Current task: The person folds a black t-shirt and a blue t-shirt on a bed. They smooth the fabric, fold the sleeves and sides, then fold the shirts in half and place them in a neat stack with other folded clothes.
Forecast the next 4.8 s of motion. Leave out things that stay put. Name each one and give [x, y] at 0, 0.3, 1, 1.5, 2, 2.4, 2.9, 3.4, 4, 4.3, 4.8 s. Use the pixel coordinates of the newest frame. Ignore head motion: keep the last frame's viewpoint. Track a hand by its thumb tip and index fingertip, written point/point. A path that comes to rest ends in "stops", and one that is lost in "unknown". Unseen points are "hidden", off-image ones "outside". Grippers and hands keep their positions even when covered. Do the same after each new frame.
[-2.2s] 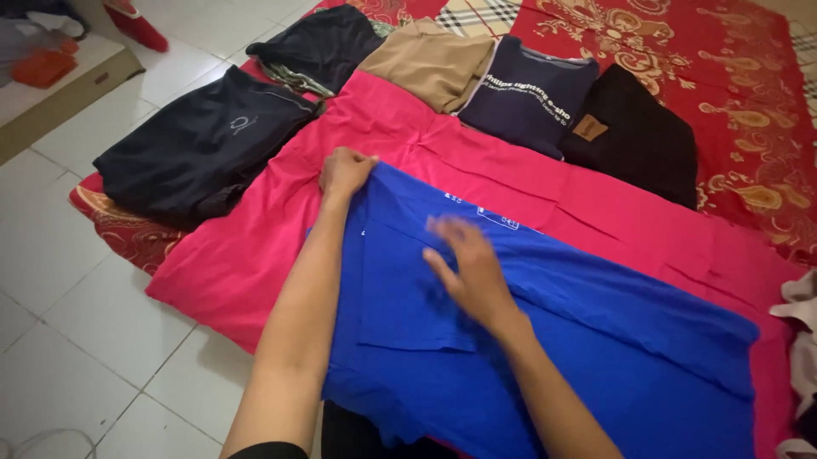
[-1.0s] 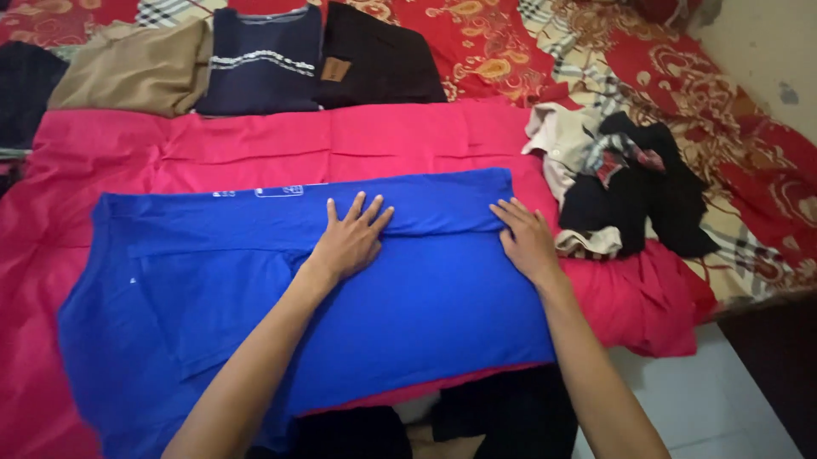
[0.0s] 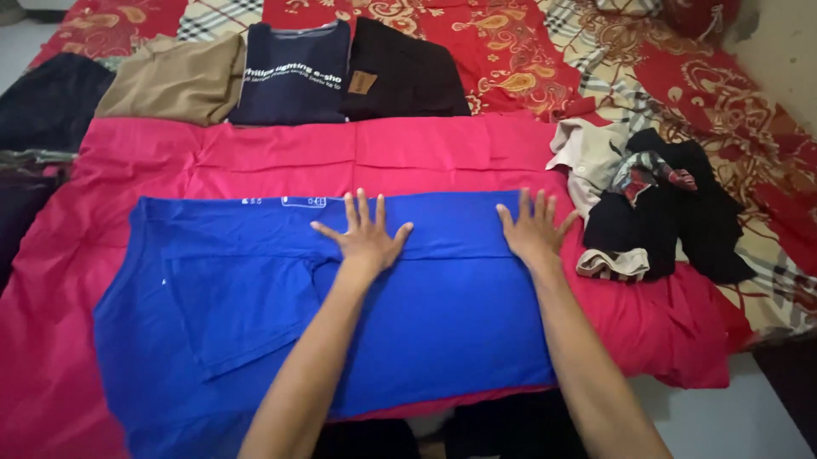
blue t-shirt with white print: [332, 306] [373, 309] [372, 309] [359, 307] [355, 305] [363, 305] [374, 307] [373, 302] [370, 305] [359, 308] [351, 306]
left hand: [409, 227]/[385, 198] [397, 225]/[383, 200] [171, 225]/[160, 205] [165, 225]/[156, 203] [284, 280]/[279, 245] [179, 315]/[205, 290] [184, 248]/[194, 251] [186, 254]/[185, 259] [228, 230]/[225, 207] [218, 226]/[203, 205] [333, 283]/[328, 239]
right hand: [493, 208]/[517, 188] [438, 222]/[449, 192] [207, 265]/[223, 221] [460, 219]/[486, 199] [395, 271]/[401, 231] [312, 300]/[278, 303] [304, 228]/[319, 204] [309, 248]/[327, 222] [255, 239]/[248, 203] [379, 218]/[383, 189] [475, 280]/[485, 241]

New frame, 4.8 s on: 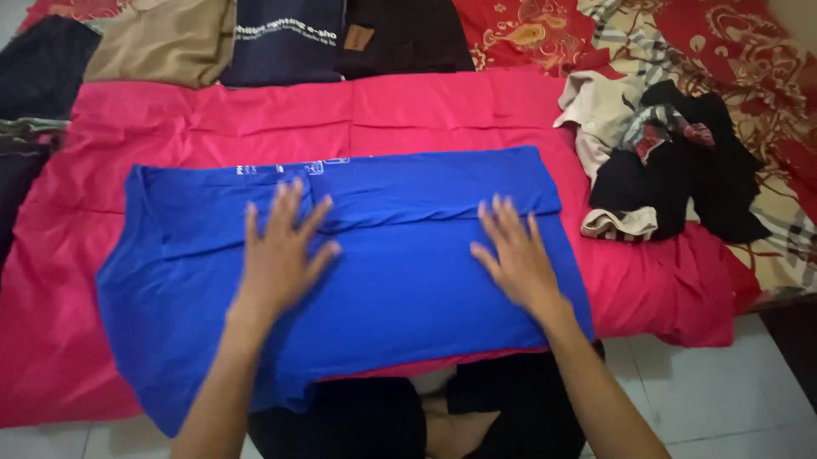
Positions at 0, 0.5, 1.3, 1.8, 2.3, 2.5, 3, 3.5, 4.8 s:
blue t-shirt with white print: [351, 268] [333, 272] [340, 268] [351, 238] [372, 229] [361, 224] [343, 224] [335, 222] [331, 210]
left hand: [332, 245]/[325, 201] [485, 358]/[491, 295] [211, 417]/[230, 360] [141, 245]/[121, 225] [141, 271]/[152, 262] [159, 301]/[155, 272] [160, 333]/[143, 288] [133, 293]/[117, 267] [115, 296]/[114, 295]
right hand: [476, 240]/[487, 201] [513, 354]/[519, 294] [579, 268]/[575, 263] [569, 223]/[568, 215] [572, 233]/[578, 207] [484, 198]/[487, 155] [166, 212]/[177, 204] [188, 166]/[201, 153] [254, 127]/[242, 103]

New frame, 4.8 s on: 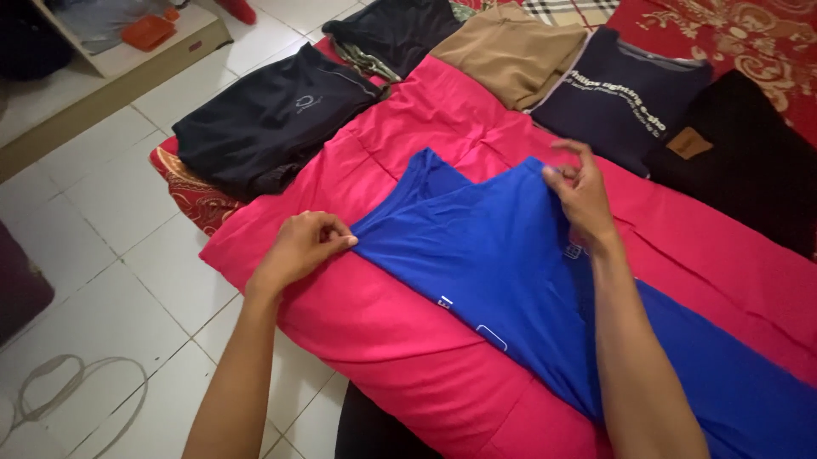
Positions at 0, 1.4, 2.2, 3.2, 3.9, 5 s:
blue t-shirt with white print: [562, 306] [546, 313] [574, 329] [589, 335] [580, 321] [586, 320]
left hand: [353, 244]/[351, 241] [479, 196]/[465, 185] [405, 216]/[374, 197] [466, 256]/[461, 221] [473, 261]/[466, 222] [462, 221]/[457, 191]
right hand: [540, 177]/[547, 151] outside outside [462, 212]/[465, 185] [508, 182]/[518, 175] [486, 243]/[502, 213]

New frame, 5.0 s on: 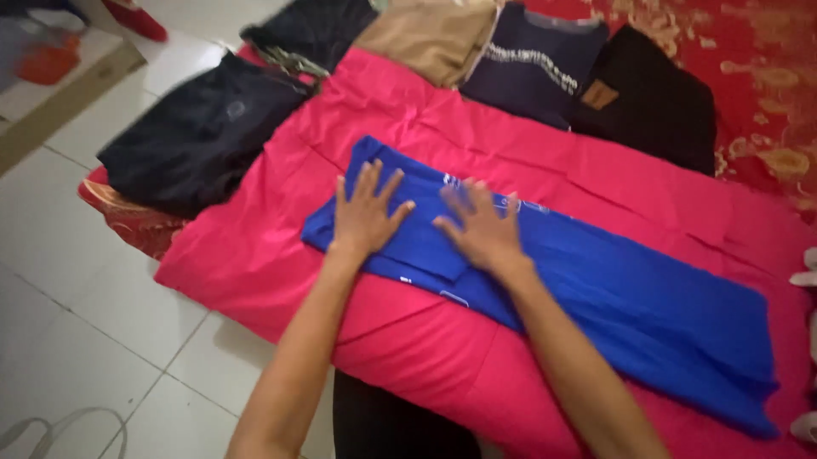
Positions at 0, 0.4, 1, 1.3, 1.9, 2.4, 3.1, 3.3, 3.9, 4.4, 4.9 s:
blue t-shirt with white print: [536, 274] [531, 281] [494, 261] [498, 263] [508, 267] [448, 236] [428, 232] [425, 230] [430, 228] [427, 232] [545, 69]
left hand: [411, 207]/[402, 180] [438, 215]/[438, 188] [654, 335]/[653, 292] [733, 373]/[724, 325] [696, 279]/[703, 267] [386, 172]/[408, 162] [375, 189]/[375, 170] [364, 179]/[352, 163] [445, 203]/[444, 179] [452, 227]/[422, 197] [533, 76]/[550, 88]
right hand: [437, 223]/[447, 193] [443, 228]/[464, 196] [684, 321]/[713, 300] [744, 350]/[764, 351] [755, 321]/[766, 309] [400, 196]/[410, 153] [464, 228]/[481, 200] [471, 229]/[494, 203] [455, 218]/[484, 190] [512, 239]/[532, 244] [593, 76]/[620, 47]

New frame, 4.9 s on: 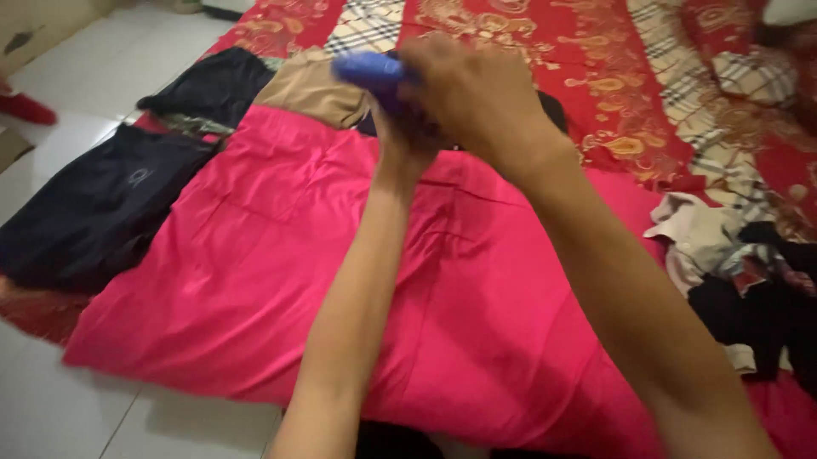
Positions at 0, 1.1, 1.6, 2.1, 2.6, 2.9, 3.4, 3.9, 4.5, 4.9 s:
blue t-shirt with white print: [389, 89] [461, 251] [459, 250] [463, 251] [462, 253] [466, 253] [463, 256] [462, 253] [428, 176] [407, 106]
left hand: [388, 97]/[414, 105] [403, 235]/[400, 239] [411, 221]/[406, 226] [411, 226]/[410, 230] [408, 236]/[400, 250] [416, 311]/[404, 311] [403, 324]/[392, 325] [439, 238]/[420, 215] [419, 103]/[406, 99] [376, 102]/[374, 104]
right hand: [408, 88]/[420, 65] [512, 290]/[511, 312] [518, 303]/[535, 288] [530, 322]/[537, 310] [521, 314]/[530, 310] [523, 306]/[533, 300] [532, 327]/[543, 316] [494, 248]/[516, 230] [484, 120]/[488, 111] [439, 109]/[460, 106]

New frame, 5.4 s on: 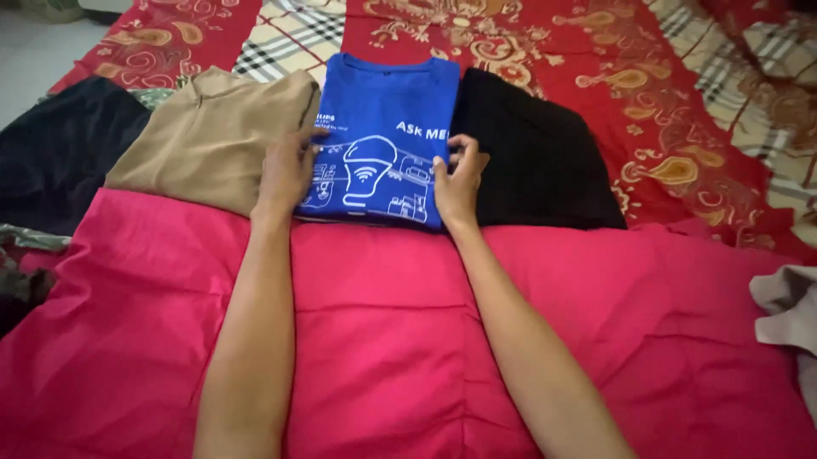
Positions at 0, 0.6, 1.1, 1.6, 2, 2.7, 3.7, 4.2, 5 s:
black graphic t-shirt: outside outside outside outside outside outside outside [618, 442] outside
left hand: [321, 147]/[332, 134] [316, 148]/[328, 135] [371, 147]/[356, 115] [369, 190]/[359, 158] [381, 317]/[357, 274] outside [575, 418]/[590, 369] [359, 371]/[307, 330] outside/[509, 442]
right hand: [438, 164]/[451, 145] [437, 163]/[447, 145] [417, 142]/[437, 108] [374, 192]/[397, 153] [449, 305]/[456, 269] outside outside outside outside

